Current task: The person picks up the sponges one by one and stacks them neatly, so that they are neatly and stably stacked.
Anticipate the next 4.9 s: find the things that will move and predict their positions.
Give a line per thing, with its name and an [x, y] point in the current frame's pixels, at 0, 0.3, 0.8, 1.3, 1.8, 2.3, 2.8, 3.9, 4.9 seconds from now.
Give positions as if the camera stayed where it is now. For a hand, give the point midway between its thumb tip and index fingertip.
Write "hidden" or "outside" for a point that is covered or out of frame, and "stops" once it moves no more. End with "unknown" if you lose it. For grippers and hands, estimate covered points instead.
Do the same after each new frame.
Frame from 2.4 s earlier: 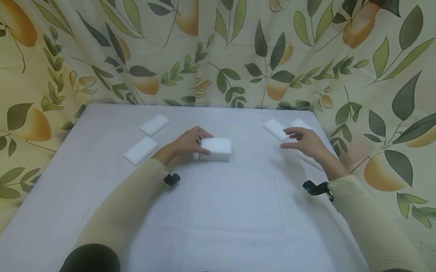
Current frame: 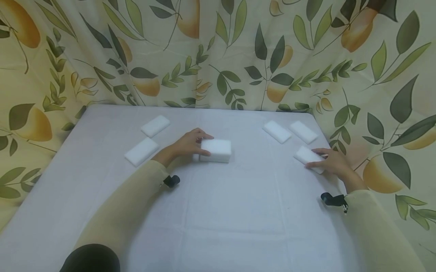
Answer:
white rectangular sponge: [310, 159] [308, 159] [304, 158] [300, 156] [294, 152] [282, 148] [274, 143] [255, 139] [239, 137]
right hand: [318, 158] [316, 157] [312, 156] [308, 154] [300, 151] [289, 147] [280, 142] [262, 138] [247, 137]

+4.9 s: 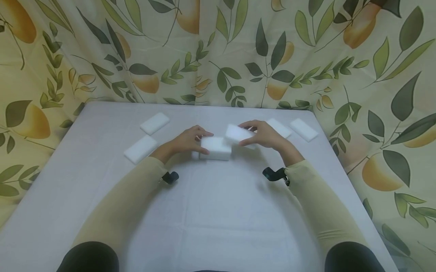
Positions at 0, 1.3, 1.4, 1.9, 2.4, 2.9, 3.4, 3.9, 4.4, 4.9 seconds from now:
white rectangular sponge: [240, 135] [223, 139] [223, 140] [218, 141] stops
right hand: [247, 135] [232, 139] [231, 139] [227, 140] [224, 141] [224, 142] [224, 142] [224, 142] [228, 142] [248, 135]

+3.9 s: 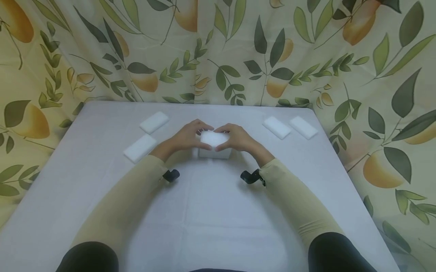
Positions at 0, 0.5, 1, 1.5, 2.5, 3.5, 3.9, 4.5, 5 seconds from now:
white rectangular sponge: [277, 127] [277, 127] [277, 127] [277, 127] [275, 126] [275, 127] [275, 128] [272, 129] [268, 130]
right hand: [223, 140] [227, 140] [248, 133] [285, 122] [286, 127] [286, 128] [286, 129] [283, 129] [279, 130]

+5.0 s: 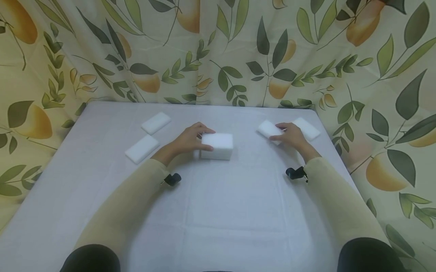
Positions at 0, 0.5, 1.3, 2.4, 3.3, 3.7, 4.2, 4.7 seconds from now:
white rectangular sponge: [270, 131] [266, 132] [255, 129] [240, 129] [229, 134] [224, 136] [219, 138] [218, 139]
right hand: [281, 132] [276, 132] [265, 129] [251, 130] [239, 134] [234, 136] [230, 137] [228, 138]

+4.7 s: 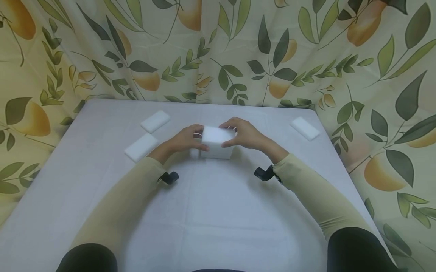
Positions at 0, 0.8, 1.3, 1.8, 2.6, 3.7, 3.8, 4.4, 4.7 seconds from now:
right hand: [229, 137] [228, 137] [228, 138] [228, 138] [237, 138] [311, 123] [313, 123] [314, 127] [314, 128]

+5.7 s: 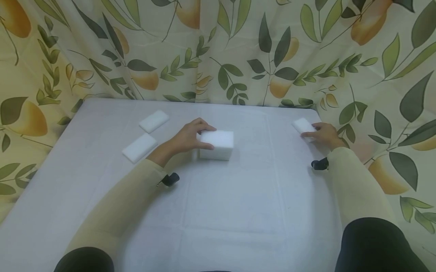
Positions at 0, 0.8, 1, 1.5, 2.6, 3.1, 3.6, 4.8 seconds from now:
white rectangular sponge: [306, 129] [300, 131] [298, 131] [289, 129] [273, 127] [265, 126] [260, 127] [245, 125]
right hand: [315, 130] [310, 131] [307, 131] [298, 129] [281, 127] [275, 126] [269, 126] [254, 126]

